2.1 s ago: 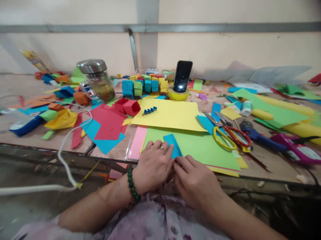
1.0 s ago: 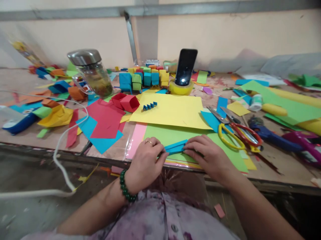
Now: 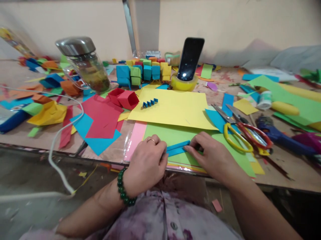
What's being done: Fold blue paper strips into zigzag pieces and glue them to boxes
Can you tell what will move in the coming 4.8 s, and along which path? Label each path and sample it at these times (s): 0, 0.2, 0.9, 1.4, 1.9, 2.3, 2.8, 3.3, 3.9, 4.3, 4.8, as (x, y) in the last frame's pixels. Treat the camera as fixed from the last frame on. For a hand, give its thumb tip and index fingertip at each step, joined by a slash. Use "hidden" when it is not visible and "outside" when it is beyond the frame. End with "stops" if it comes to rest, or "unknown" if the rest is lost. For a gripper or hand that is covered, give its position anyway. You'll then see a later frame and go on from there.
folded blue paper strip: (177, 148) (178, 148) (178, 148) (175, 147) (173, 147) (173, 149) (178, 151) (184, 179) outside outside outside
left hand: (164, 153)/(165, 154) (165, 153)/(170, 155) (168, 157)/(167, 161) (167, 151)/(167, 154) (166, 147)/(164, 146) (164, 148)/(164, 150) (172, 152)/(174, 152) (179, 179)/(180, 184) outside outside outside
right hand: (187, 146)/(192, 149) (189, 146)/(193, 147) (191, 156)/(187, 156) (185, 145)/(185, 148) (184, 142)/(184, 144) (184, 143)/(184, 144) (186, 148)/(181, 150) (189, 176)/(189, 178) outside/(190, 212) outside/(232, 231) outside/(199, 236)

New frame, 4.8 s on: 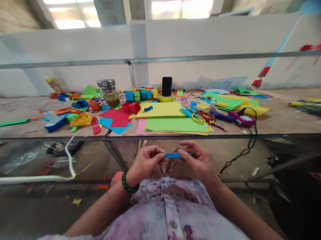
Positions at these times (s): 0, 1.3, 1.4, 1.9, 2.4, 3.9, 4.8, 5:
folded blue paper strip: (175, 155) (164, 156) (168, 157) (165, 153) (166, 149) (174, 156) (178, 158) (179, 158)
left hand: (168, 154)/(166, 157) (165, 149)/(165, 150) (148, 138)/(150, 140) (168, 150)/(168, 155) (162, 145)/(160, 150) (173, 163)/(174, 167) (174, 162)/(168, 164) (175, 163)/(169, 172)
right hand: (180, 151)/(179, 144) (174, 164)/(174, 163) (177, 165)/(178, 165) (170, 160)/(168, 159) (171, 158)/(171, 161) (180, 143)/(184, 155) (170, 155)/(177, 164) (168, 158)/(176, 167)

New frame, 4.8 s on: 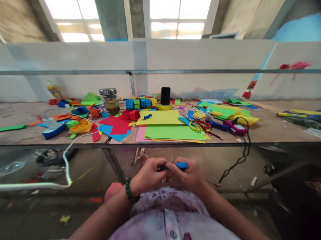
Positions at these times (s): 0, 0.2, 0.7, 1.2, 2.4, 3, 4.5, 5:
folded blue paper strip: (178, 165) (179, 166) (173, 160) (175, 164) (167, 157) (166, 167) (167, 127) (166, 130)
left hand: (174, 170)/(168, 172) (175, 171)/(169, 181) (174, 165)/(171, 171) (170, 163)/(171, 167) (168, 165)/(167, 170) (168, 166)/(166, 171) (165, 124)/(164, 127) (166, 127)/(165, 130)
right hand: (170, 162)/(176, 172) (168, 166)/(176, 175) (175, 151)/(179, 162) (176, 149)/(183, 158) (180, 148)/(175, 144) (174, 159)/(166, 157) (174, 127)/(175, 132) (172, 131)/(173, 134)

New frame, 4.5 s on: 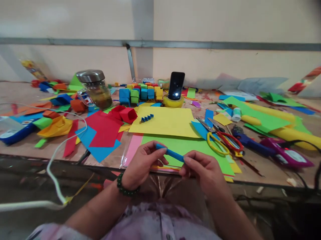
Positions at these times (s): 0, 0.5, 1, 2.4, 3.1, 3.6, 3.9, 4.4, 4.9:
folded blue paper strip: (171, 153) (169, 155) (167, 154) (163, 145) (162, 147) (164, 149) (169, 150) (165, 150) (167, 149)
dark blue hot glue gun: (249, 143) (249, 143) (249, 143) (245, 138) (296, 128) (244, 131) (207, 134) (193, 135) (195, 135)
left hand: (169, 151)/(167, 151) (169, 151)/(168, 154) (159, 136)/(162, 126) (157, 148)/(157, 152) (154, 148)/(155, 153) (158, 152)/(157, 153) (163, 154)/(162, 152) (162, 154)/(158, 158) (163, 154)/(158, 160)
right hand: (183, 158)/(183, 165) (180, 158)/(180, 164) (176, 161)/(179, 170) (247, 144)/(245, 140) (271, 130)/(284, 137) unknown

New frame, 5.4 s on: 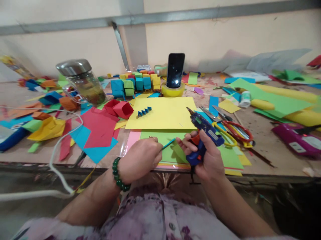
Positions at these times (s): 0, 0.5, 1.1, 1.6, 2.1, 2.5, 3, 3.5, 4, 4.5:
folded blue paper strip: (168, 145) (165, 148) (169, 156) (169, 153) (168, 153) (167, 150) stops
dark blue hot glue gun: (205, 130) (209, 130) (207, 132) (205, 134) (206, 136) (213, 153) (190, 152) (191, 150) (190, 156) (188, 174)
left hand: (160, 150)/(157, 156) (161, 145)/(164, 146) (168, 155)/(166, 151) (165, 155)/(164, 158) (160, 156)/(165, 156) (160, 155)/(164, 148) (161, 155)/(167, 149) (161, 155)/(167, 151) (162, 154)/(167, 155) (161, 155)/(163, 160)
right hand: (201, 130)/(195, 136) (197, 133)/(194, 136) (194, 133)/(191, 136) (191, 134)/(189, 137) (192, 134)/(189, 138) (212, 161)/(223, 147) (188, 159)/(201, 165) (189, 156)/(202, 162) (187, 161)/(201, 168) (183, 176)/(199, 183)

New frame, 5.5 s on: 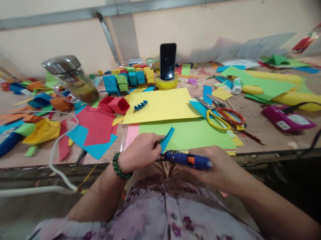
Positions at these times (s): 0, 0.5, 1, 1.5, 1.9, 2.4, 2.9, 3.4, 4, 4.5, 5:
folded blue paper strip: (166, 141) (167, 145) (167, 145) (167, 145) (167, 145) (168, 143) (169, 142) (170, 140) (162, 151) stops
dark blue hot glue gun: (188, 160) (221, 124) (242, 100) (249, 109) stops
left hand: (159, 145)/(164, 149) (145, 139)/(154, 133) (122, 122)/(139, 121) (146, 125)/(162, 122) (134, 119)/(162, 122) (155, 129)/(185, 134) unknown

